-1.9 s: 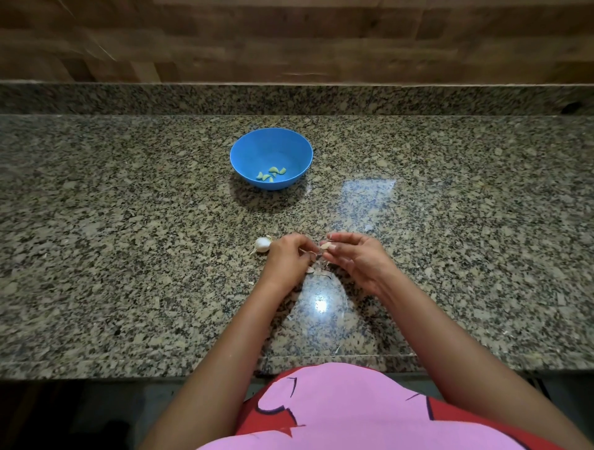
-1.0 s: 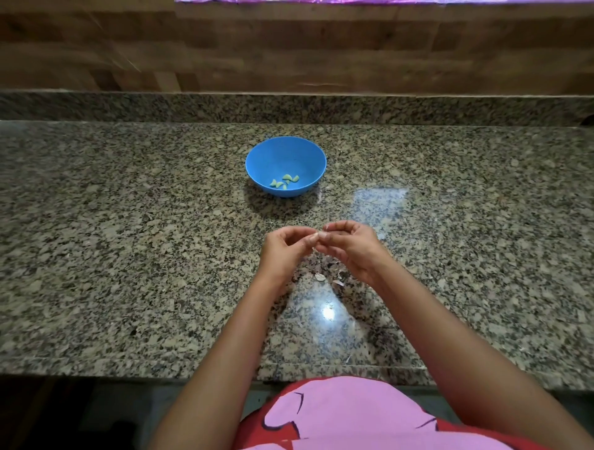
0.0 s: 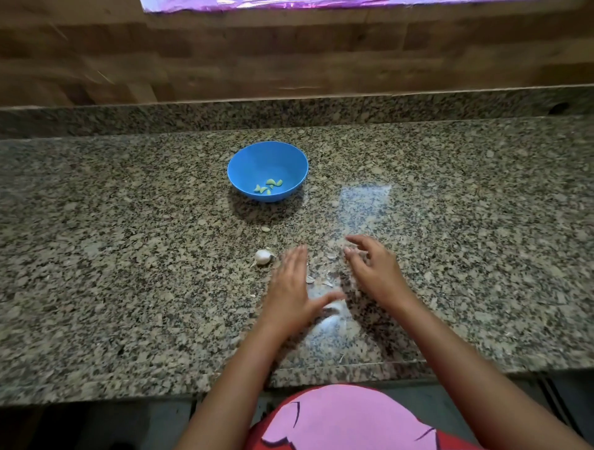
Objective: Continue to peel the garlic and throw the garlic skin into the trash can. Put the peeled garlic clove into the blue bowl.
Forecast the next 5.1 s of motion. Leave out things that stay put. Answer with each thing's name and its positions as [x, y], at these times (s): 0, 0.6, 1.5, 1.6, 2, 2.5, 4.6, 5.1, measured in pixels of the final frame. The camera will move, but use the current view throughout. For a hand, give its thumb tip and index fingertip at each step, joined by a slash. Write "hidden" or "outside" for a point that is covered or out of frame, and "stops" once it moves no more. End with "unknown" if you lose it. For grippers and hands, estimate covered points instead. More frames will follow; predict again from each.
garlic skin scraps: [321, 282] hidden hidden hidden [212, 321] outside hidden hidden
left hand: [346, 293]/[306, 244] [336, 235]/[334, 218] [305, 279]/[307, 271] [299, 285]/[301, 276] [211, 312]/[207, 308] outside unknown
right hand: [344, 249]/[343, 235] [347, 230]/[344, 212] [322, 281]/[318, 274] [318, 284]/[313, 279] [237, 301]/[235, 301] outside outside [65, 247]/[56, 247]

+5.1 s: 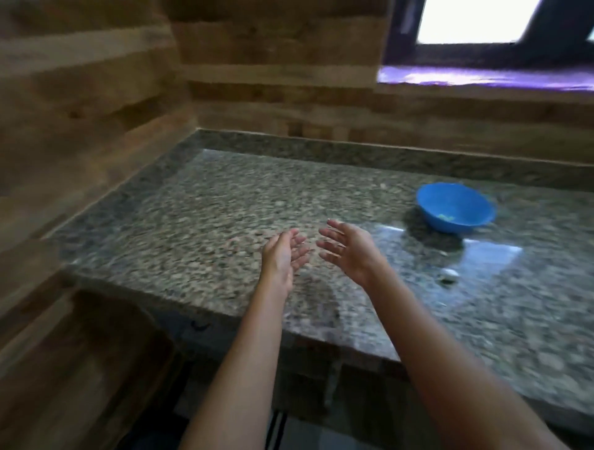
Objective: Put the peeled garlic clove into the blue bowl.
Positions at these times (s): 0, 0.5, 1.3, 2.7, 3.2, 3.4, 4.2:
garlic bulb: [448, 276] [448, 276] [448, 276] [475, 246] [475, 247] [473, 246] [467, 247]
right hand: [334, 224]/[325, 223] [474, 233]/[464, 233] [485, 231]/[474, 231] [472, 251]/[474, 250] [472, 253]/[474, 258] [470, 249]/[469, 253] [479, 250]/[473, 249]

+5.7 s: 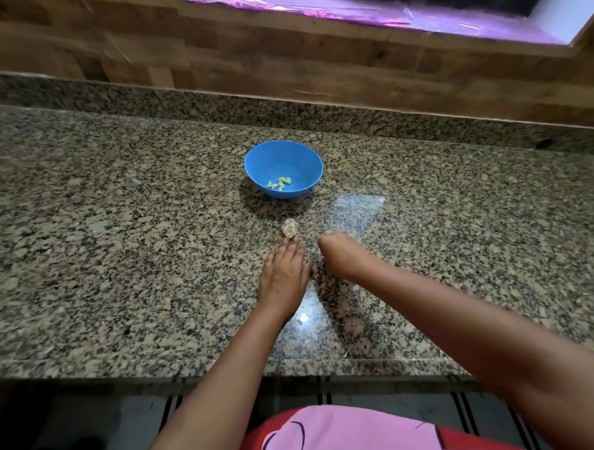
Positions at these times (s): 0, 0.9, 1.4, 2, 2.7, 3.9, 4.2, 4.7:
garlic clove: hidden [326, 250] [332, 234] [326, 234] [322, 240] [325, 256] [322, 249] [315, 243]
left hand: [308, 259]/[300, 237] [323, 241]/[321, 250] [325, 232]/[329, 244] [326, 226]/[330, 238] [316, 234]/[321, 246] [323, 248]/[324, 251] [319, 242]/[324, 255] [309, 237]/[313, 251]
right hand: [329, 251]/[322, 255] [326, 254]/[320, 261] [327, 238]/[320, 251] [324, 241]/[320, 251] [320, 240]/[317, 250] [326, 258]/[321, 265] [332, 252]/[325, 259] [322, 246]/[318, 252]

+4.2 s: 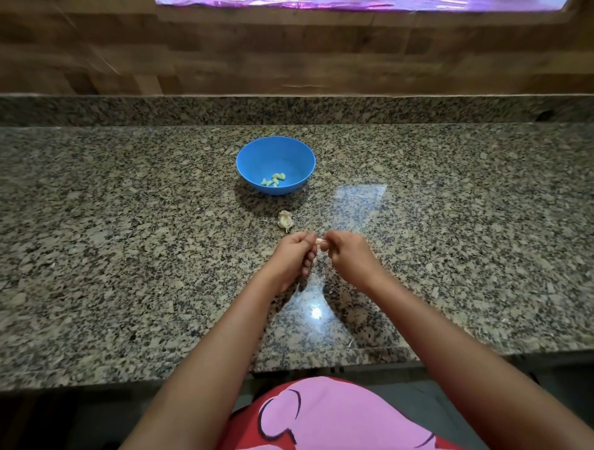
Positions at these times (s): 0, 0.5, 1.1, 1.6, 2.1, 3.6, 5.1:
garlic clove: [319, 241] [312, 237] [310, 235] [313, 238] [306, 233] [279, 236] [276, 233]
garlic skin scraps: hidden [316, 252] [316, 252] [316, 252] [316, 252] [319, 249] [291, 278]
left hand: [316, 235]/[321, 247] [306, 231]/[310, 244] [305, 226]/[307, 243] [308, 226]/[312, 245] [299, 226]/[306, 239] [289, 245]/[276, 227] [279, 284]/[282, 279]
right hand: [329, 243]/[323, 252] [319, 239]/[315, 245] [321, 237]/[315, 246] [323, 240]/[320, 250] [329, 237]/[328, 248] [328, 237]/[326, 248] [307, 274]/[298, 274]

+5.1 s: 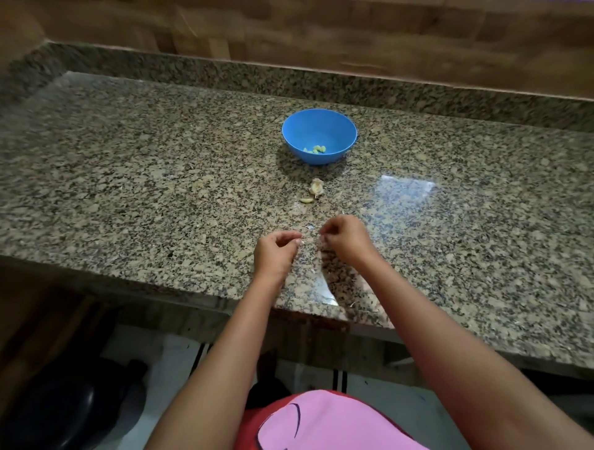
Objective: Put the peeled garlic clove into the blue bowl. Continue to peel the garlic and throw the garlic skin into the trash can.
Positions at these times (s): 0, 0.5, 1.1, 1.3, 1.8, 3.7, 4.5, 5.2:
garlic skin scraps: [310, 237] [304, 235] [313, 258] [277, 256] [175, 250] outside hidden hidden
left hand: [298, 240]/[302, 235] [294, 239]/[296, 233] [294, 242]/[297, 234] [296, 244]/[298, 237] [169, 252]/[166, 244] outside [126, 175]/[136, 177] [308, 200]/[306, 197]
right hand: [326, 236]/[318, 235] [315, 249]/[305, 234] [318, 275]/[307, 257] [327, 272]/[316, 262] [185, 250]/[178, 244] outside [174, 173]/[164, 170] [337, 188]/[329, 186]

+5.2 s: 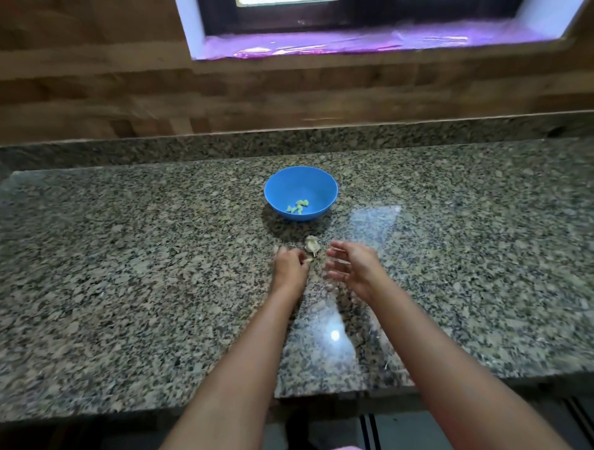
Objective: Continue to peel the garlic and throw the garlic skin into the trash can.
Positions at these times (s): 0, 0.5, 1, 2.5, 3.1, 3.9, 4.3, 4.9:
garlic bulb: [313, 245] [313, 245] [312, 243] [325, 247] [311, 250] stops
garlic clove: [307, 260] [309, 210] stops
unpeeled garlic clove: hidden hidden hidden hidden [345, 267] [344, 267] [352, 254] [357, 247]
left hand: [307, 261]/[303, 256] [295, 197]/[288, 194] [306, 250]/[303, 239] [323, 244]/[323, 239] [299, 252]/[295, 242] [322, 267]/[321, 259] [349, 247]/[351, 258] [355, 241]/[362, 252]
right hand: [336, 246]/[328, 246] [327, 223]/[324, 223] [317, 249]/[314, 247] [327, 243]/[326, 244] [343, 263]/[345, 264] [345, 264]/[345, 266] [354, 256]/[353, 258] [356, 249]/[357, 262]

